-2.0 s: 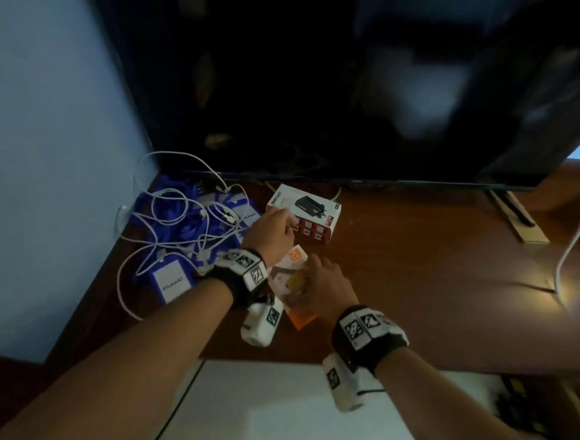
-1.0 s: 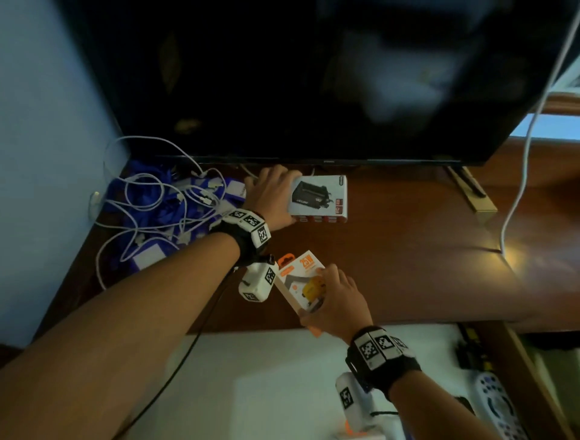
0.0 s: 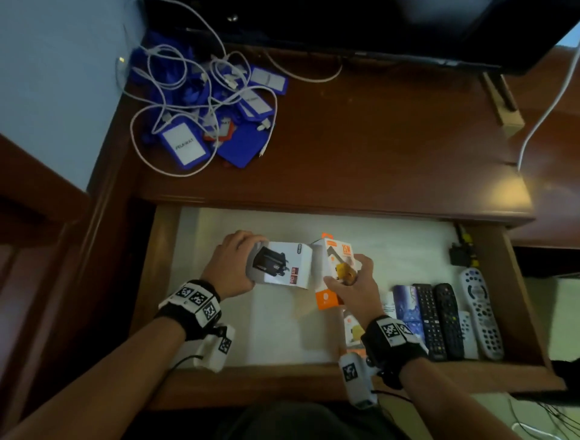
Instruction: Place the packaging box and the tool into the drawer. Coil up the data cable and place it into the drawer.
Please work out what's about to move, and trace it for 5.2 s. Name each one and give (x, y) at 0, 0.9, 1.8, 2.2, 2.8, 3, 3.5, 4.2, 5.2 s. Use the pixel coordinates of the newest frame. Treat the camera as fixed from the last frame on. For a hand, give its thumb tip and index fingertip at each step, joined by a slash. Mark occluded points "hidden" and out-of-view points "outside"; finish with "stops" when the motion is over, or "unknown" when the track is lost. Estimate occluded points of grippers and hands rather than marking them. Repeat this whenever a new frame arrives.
white charger box with black adapter picture: (281, 264) (270, 293) (288, 308) (285, 310) (285, 325) (287, 326) (285, 309) stops
orange and white charger box: (334, 270) (305, 284) (324, 333) (324, 317) stops
white data cable: (217, 107) (217, 107) (217, 107) (217, 107) (217, 107) (217, 107) (217, 107) (217, 107) (219, 67)
left hand: (255, 281)/(262, 242) (272, 305)/(258, 257) (288, 325)/(281, 265) (293, 325)/(262, 273) (298, 343)/(264, 303) (296, 344)/(264, 313) (280, 314)/(261, 298) (200, 180)/(203, 169) (201, 46)/(205, 47)
right hand: (327, 277)/(351, 258) (296, 280)/(309, 249) (328, 307)/(327, 291) (373, 291)/(365, 293) (370, 294)/(371, 307) (366, 296)/(375, 307) (345, 267)/(342, 264) (294, 208)/(325, 176) (294, 225)/(325, 173)

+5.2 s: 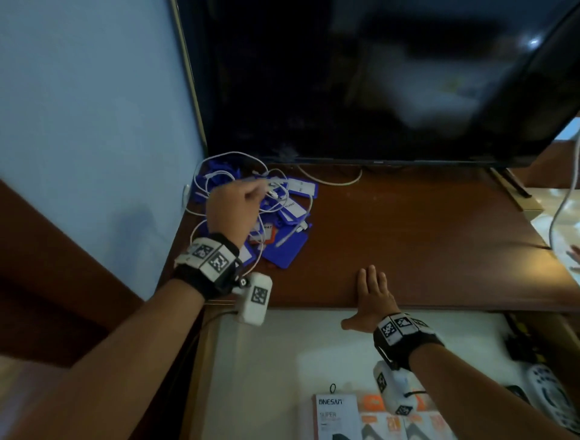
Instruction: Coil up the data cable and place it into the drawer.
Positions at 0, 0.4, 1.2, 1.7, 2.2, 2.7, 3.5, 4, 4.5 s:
white data cable: (270, 191) (311, 143) (340, 231) (360, 246) (310, 277) (360, 223) (335, 267) (322, 324) (374, 298)
left hand: (263, 184)/(265, 182) (284, 148)/(282, 138) (250, 255)/(249, 263) (225, 189)/(229, 194) (296, 160)/(305, 150) (332, 240)/(331, 236) (223, 273)/(235, 292) (298, 268)/(307, 292) (346, 303)/(362, 330)
right hand: (340, 324)/(363, 269) (349, 314)/(367, 265) (431, 231)/(434, 228) (482, 272)/(487, 276) (405, 264)/(404, 238) (389, 257)/(405, 266) (427, 282)/(439, 293) (386, 327)/(390, 341) (427, 277)/(438, 299)

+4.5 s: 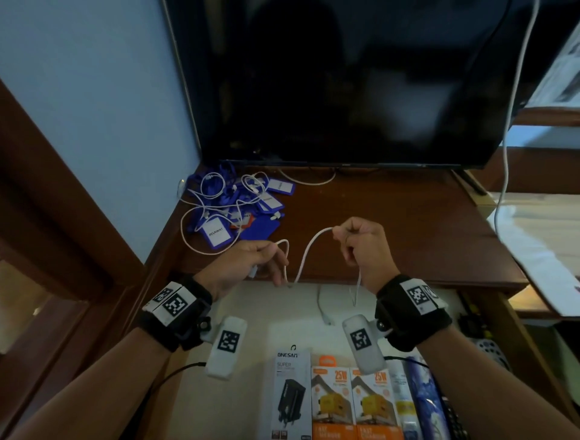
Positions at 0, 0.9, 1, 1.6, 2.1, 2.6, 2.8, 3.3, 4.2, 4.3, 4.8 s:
white data cable: (306, 251) (295, 230) (289, 222) (281, 244) (280, 252) (271, 234) (253, 221) (270, 231) (304, 257) (305, 253) (301, 252)
left hand: (274, 244)/(286, 265) (254, 214)/(249, 236) (244, 205)/(239, 226) (278, 230)/(280, 259) (276, 221)/(271, 249) (249, 214)/(251, 232) (225, 204)/(231, 218) (248, 196)/(270, 208) (299, 229)/(299, 251) (298, 227)/(294, 248) (290, 222)/(279, 246)
right hand: (337, 229)/(339, 240) (340, 239)/(348, 244) (335, 246)/(343, 250) (297, 236)/(302, 246) (281, 234)/(294, 258) (296, 243)/(302, 253) (315, 257)/(323, 257) (286, 276)/(294, 277) (303, 228)/(312, 237) (302, 226)/(311, 232) (307, 238)/(309, 254)

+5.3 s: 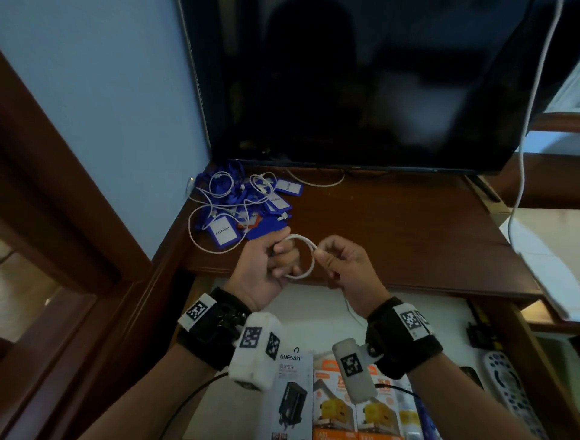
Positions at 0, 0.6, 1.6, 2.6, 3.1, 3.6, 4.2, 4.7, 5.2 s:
white data cable: (301, 254) (280, 228) (299, 273) (266, 221) (281, 238) (297, 280) (283, 255) (295, 249) (294, 254)
left hand: (286, 228)/(277, 251) (257, 208)/(271, 221) (307, 249)/(309, 280) (244, 204)/(253, 217) (280, 227)/(293, 237) (305, 256)/(309, 287) (271, 234)/(277, 256) (282, 231)/(284, 252) (281, 235)/(278, 253)
right hand: (316, 253)/(319, 259) (306, 271)/(310, 275) (303, 264)/(316, 260) (316, 265)/(322, 272) (297, 265)/(301, 280) (304, 266)/(320, 274) (338, 279)/(344, 286) (315, 251)/(309, 264) (311, 250)/(297, 256)

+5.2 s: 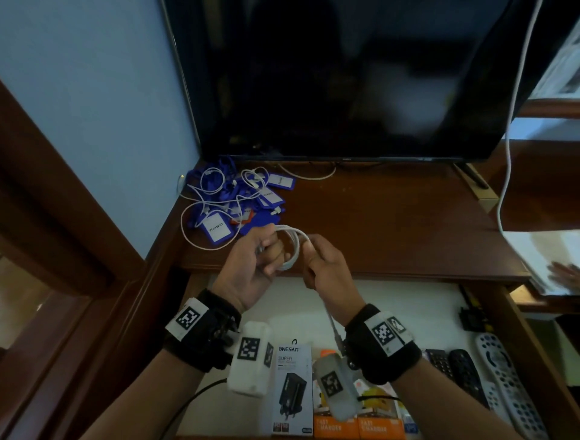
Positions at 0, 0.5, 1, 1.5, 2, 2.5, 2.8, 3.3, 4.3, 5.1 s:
white data cable: (288, 246) (300, 243) (304, 247) (289, 248) (290, 245) (292, 252) (297, 251) (299, 252) (300, 260) (308, 248)
left hand: (275, 227)/(272, 246) (293, 230)/(303, 237) (297, 252)/(303, 244) (275, 251)/(283, 248) (275, 252)/(283, 246) (284, 261)/(291, 259) (286, 255)/(294, 256) (290, 251)/(293, 252) (303, 260)/(306, 254) (298, 248)/(293, 249)
right hand: (305, 241)/(291, 249) (309, 238)/(305, 250) (313, 240)/(312, 253) (307, 245)/(307, 247) (315, 245)/(313, 252) (310, 243)/(304, 256) (305, 254)/(306, 261) (310, 264)/(316, 248) (312, 252)/(310, 261) (318, 241)/(313, 252)

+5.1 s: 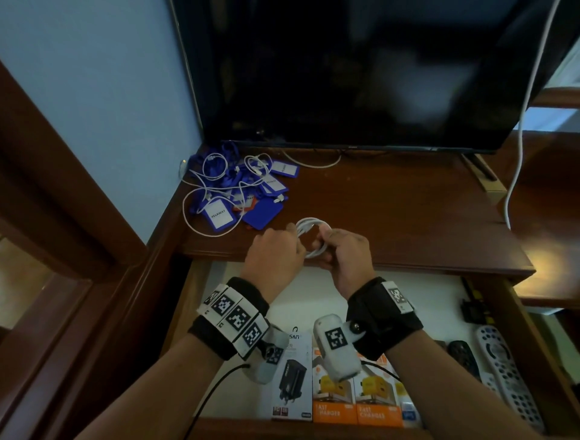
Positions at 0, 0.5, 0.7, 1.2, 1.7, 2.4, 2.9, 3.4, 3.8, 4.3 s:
white data cable: (312, 236) (318, 234) (316, 236) (317, 233) (313, 234) (311, 241) (302, 260) (300, 264) (308, 285) (250, 289)
left hand: (302, 236)/(296, 237) (308, 240)/(298, 257) (307, 242)/(306, 242) (298, 221)/(295, 223) (294, 226)/(308, 227) (302, 253)/(313, 243) (300, 261)/(302, 250) (302, 262)/(302, 247) (312, 274)/(306, 280) (249, 283)/(240, 290)
right hand: (322, 229)/(317, 240) (330, 226)/(321, 231) (328, 229)/(320, 234) (329, 228)/(324, 237) (328, 227)/(322, 239) (321, 230)/(316, 239) (309, 247)/(306, 257) (309, 256)/(306, 268) (314, 276)/(309, 287) (289, 269)/(287, 274)

